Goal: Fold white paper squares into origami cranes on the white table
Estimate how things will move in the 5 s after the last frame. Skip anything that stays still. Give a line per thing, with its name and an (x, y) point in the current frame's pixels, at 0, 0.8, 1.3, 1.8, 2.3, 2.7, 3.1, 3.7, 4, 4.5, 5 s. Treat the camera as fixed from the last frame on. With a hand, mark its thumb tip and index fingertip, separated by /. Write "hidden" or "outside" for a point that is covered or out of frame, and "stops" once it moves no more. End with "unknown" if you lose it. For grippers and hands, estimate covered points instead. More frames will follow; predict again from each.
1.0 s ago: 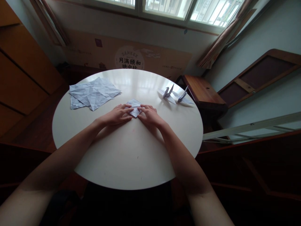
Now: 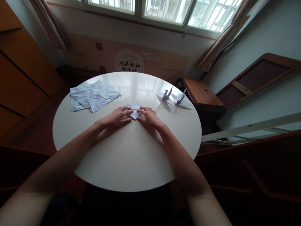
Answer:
left hand: (131, 120)/(134, 111) (131, 120)/(134, 112) (131, 120)/(134, 112) (131, 120)/(134, 113) (131, 117)/(133, 109) (125, 115)/(134, 113) (132, 119)/(134, 115) stops

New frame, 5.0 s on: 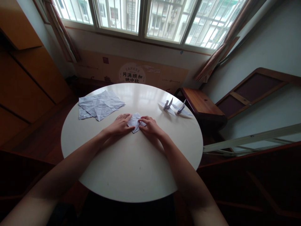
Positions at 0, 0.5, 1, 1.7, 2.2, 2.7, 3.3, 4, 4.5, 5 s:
left hand: (135, 127)/(134, 116) (130, 120)/(130, 116) (130, 121)/(133, 117) (134, 128)/(140, 123) (134, 126)/(138, 121) (133, 126)/(138, 122) (133, 125)/(138, 123) (136, 126)/(137, 126) (133, 121)/(134, 121) (134, 124)/(139, 123)

